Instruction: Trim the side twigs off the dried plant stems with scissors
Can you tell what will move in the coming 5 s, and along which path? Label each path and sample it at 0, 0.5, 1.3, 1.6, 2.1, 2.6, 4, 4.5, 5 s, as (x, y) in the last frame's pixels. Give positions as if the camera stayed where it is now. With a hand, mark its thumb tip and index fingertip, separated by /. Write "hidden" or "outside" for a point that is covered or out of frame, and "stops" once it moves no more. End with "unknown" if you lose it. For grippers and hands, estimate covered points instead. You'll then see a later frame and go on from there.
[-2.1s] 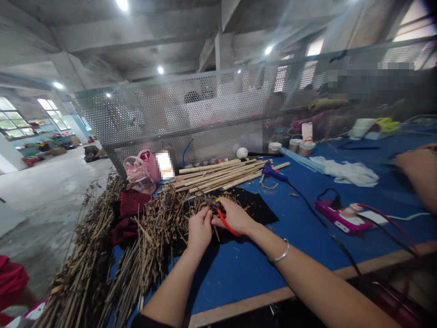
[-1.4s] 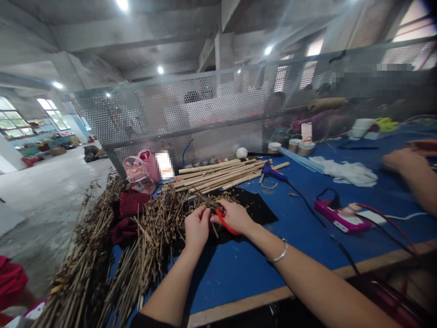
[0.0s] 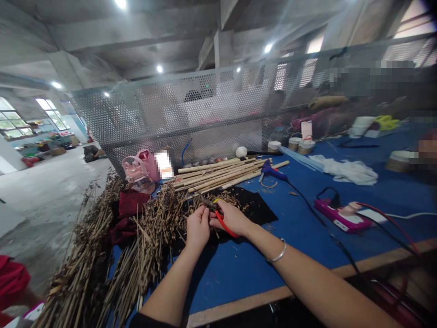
left hand: (210, 209)/(214, 215) (209, 208)/(213, 209) (212, 210)/(212, 206) (214, 211)/(215, 209) (210, 210)/(213, 208) (211, 211)/(216, 212) (210, 209)/(215, 210) (210, 209)/(212, 208) (208, 210)/(211, 206)

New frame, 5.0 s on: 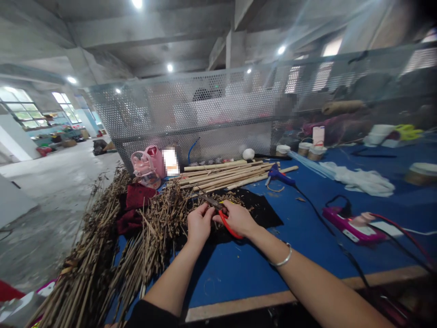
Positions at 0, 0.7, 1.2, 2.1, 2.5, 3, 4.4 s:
left hand: (213, 208)/(216, 205) (212, 207)/(217, 212) (214, 207)/(219, 205) (213, 209)/(219, 213) (212, 209)/(217, 215) (210, 209)/(215, 210) (212, 207)/(215, 206)

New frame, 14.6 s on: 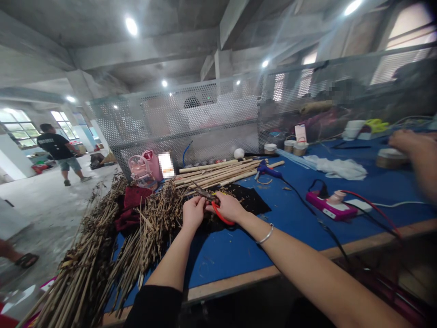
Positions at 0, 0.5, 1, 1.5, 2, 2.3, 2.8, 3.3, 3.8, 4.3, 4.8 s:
left hand: (205, 198)/(209, 202) (204, 196)/(206, 198) (206, 197)/(205, 201) (206, 197)/(206, 197) (204, 196)/(205, 195) (205, 198)/(208, 199) (203, 196)/(204, 193) (206, 196)/(207, 196) stops

